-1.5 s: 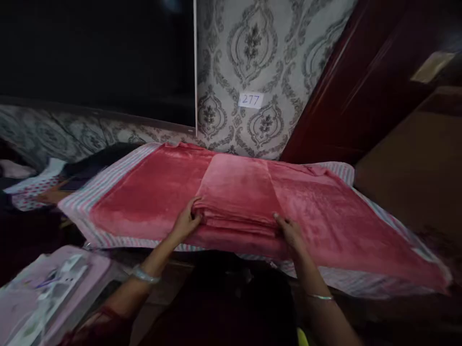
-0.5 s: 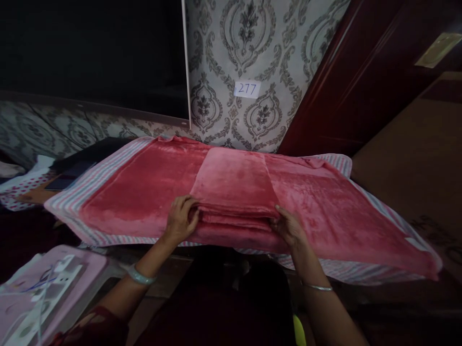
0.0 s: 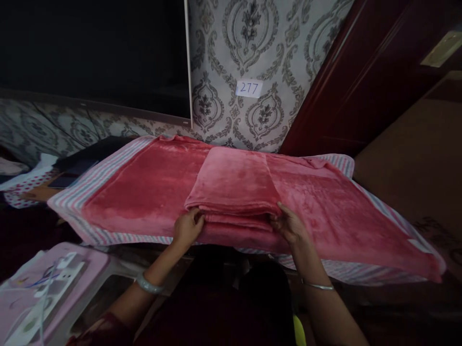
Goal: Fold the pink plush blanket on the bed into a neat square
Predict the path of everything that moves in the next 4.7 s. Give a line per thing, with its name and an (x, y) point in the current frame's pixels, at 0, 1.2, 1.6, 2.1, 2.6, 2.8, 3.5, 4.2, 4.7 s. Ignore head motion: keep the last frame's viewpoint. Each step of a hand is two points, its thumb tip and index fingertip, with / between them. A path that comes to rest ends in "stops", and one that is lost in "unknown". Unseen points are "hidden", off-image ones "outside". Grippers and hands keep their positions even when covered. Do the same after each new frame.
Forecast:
left hand: (203, 216)/(203, 214) (206, 186)/(206, 176) (199, 189)/(210, 190) (208, 199)/(213, 198) (203, 190)/(210, 188) (201, 191)/(207, 190) (201, 199)/(204, 202) (200, 202)/(201, 202) (200, 203)/(207, 197)
right hand: (273, 203)/(276, 205) (222, 226)/(219, 210) (226, 211)/(216, 211) (223, 209)/(218, 214) (220, 206)/(210, 204) (232, 197)/(224, 189) (212, 214)/(211, 212) (218, 209)/(216, 203) (223, 211)/(216, 205)

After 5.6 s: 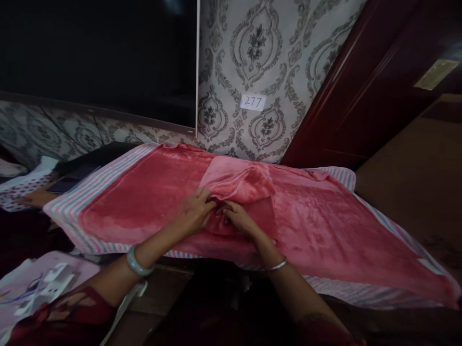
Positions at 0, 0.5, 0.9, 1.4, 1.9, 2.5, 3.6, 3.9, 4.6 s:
left hand: (211, 211)/(219, 210) (216, 212)/(219, 210) (218, 216)/(222, 212) (216, 209)/(219, 207) (216, 203)/(216, 207) (209, 214)/(214, 217) (220, 217)/(225, 215) (217, 217)/(223, 217) (220, 214)/(222, 215)
right hand: (223, 212)/(216, 206) (244, 216)/(239, 213) (247, 228)/(246, 221) (248, 227)/(248, 223) (255, 218)/(250, 218) (267, 229)/(261, 225) (266, 233)/(262, 231) (267, 234)/(263, 234) (256, 221)/(250, 220)

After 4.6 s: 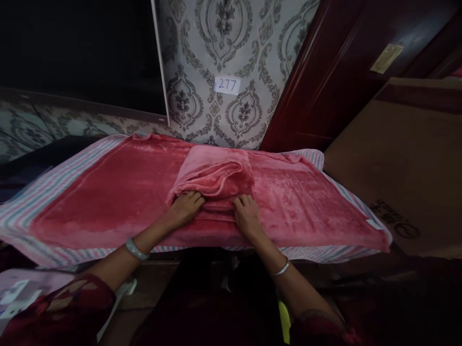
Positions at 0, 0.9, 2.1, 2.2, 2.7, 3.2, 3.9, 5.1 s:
left hand: (200, 205)/(202, 206) (188, 216)/(198, 212) (182, 212)/(190, 202) (181, 206)/(188, 193) (212, 197)/(209, 180) (208, 202)/(206, 185) (219, 215)/(226, 198) (238, 222)/(242, 210)
right hand: (236, 208)/(230, 207) (234, 225)/(230, 213) (252, 206)/(249, 198) (253, 205)/(250, 198) (227, 197)/(231, 183) (227, 203)/(229, 189) (245, 197)/(239, 192) (229, 167)/(230, 160)

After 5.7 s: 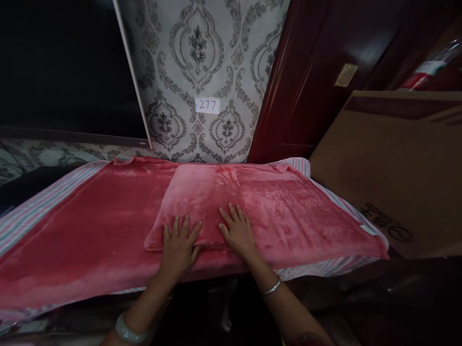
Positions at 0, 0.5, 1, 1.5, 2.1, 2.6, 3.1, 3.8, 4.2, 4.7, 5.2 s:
left hand: (198, 243)/(201, 224) (180, 234)/(181, 217) (176, 238)/(178, 223) (154, 238)/(154, 233) (157, 228)/(150, 217) (204, 163)/(201, 158) (200, 173)/(198, 171) (196, 173)/(197, 171) (186, 170)/(187, 164) (205, 167)/(207, 160) (194, 175)/(191, 170)
right hand: (219, 225)/(220, 210) (224, 230)/(222, 214) (221, 242)/(219, 223) (210, 239)/(207, 221) (215, 231)/(211, 219) (216, 166)/(220, 161) (214, 173)/(220, 171) (215, 174)/(221, 171) stops

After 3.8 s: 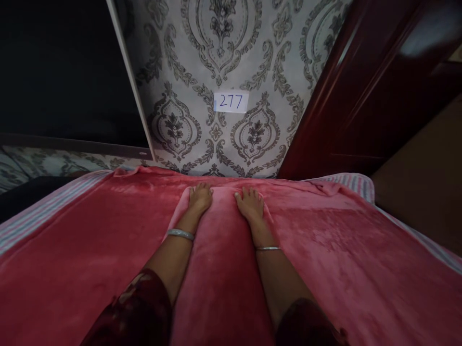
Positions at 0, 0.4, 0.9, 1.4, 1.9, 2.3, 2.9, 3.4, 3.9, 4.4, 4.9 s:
left hand: (211, 191)/(212, 187) (198, 186)/(201, 176) (225, 185)/(227, 175) (209, 193)/(206, 185) (196, 187)/(191, 180) (225, 199)/(224, 190) (202, 189)/(191, 182) (235, 239)/(232, 218) (192, 236)/(186, 216) (231, 297)/(226, 255) (201, 316)/(196, 273)
right hand: (237, 193)/(244, 189) (242, 193)/(243, 189) (241, 195)/(243, 189) (241, 196)/(243, 189) (240, 195)/(243, 188) (240, 194)/(242, 188) (242, 192)/(245, 183) (241, 227)/(240, 211) (241, 227)/(240, 212) (242, 266)/(239, 240) (242, 276)/(240, 248)

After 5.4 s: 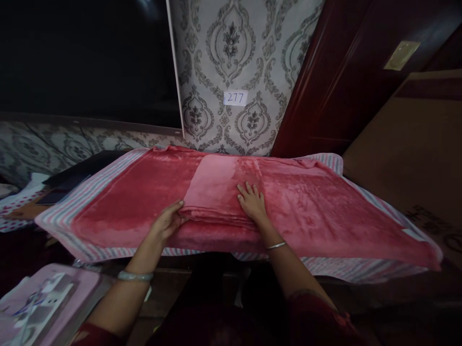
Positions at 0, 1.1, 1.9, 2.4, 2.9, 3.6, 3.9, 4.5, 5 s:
folded pink plush blanket: (224, 189) (224, 186) (222, 186) (201, 201) (182, 214) (180, 212) (196, 200) (226, 208) (226, 208)
left hand: (185, 203)/(186, 200) (222, 201)/(218, 199) (225, 200)/(224, 201) unknown
right hand: (239, 196)/(238, 186) (238, 194)/(238, 185) (240, 193)/(237, 189) (269, 193)/(264, 189) (241, 179)/(240, 185) (224, 177)/(226, 179) (255, 162)/(254, 165) (274, 198)/(276, 204) (276, 198)/(276, 201)

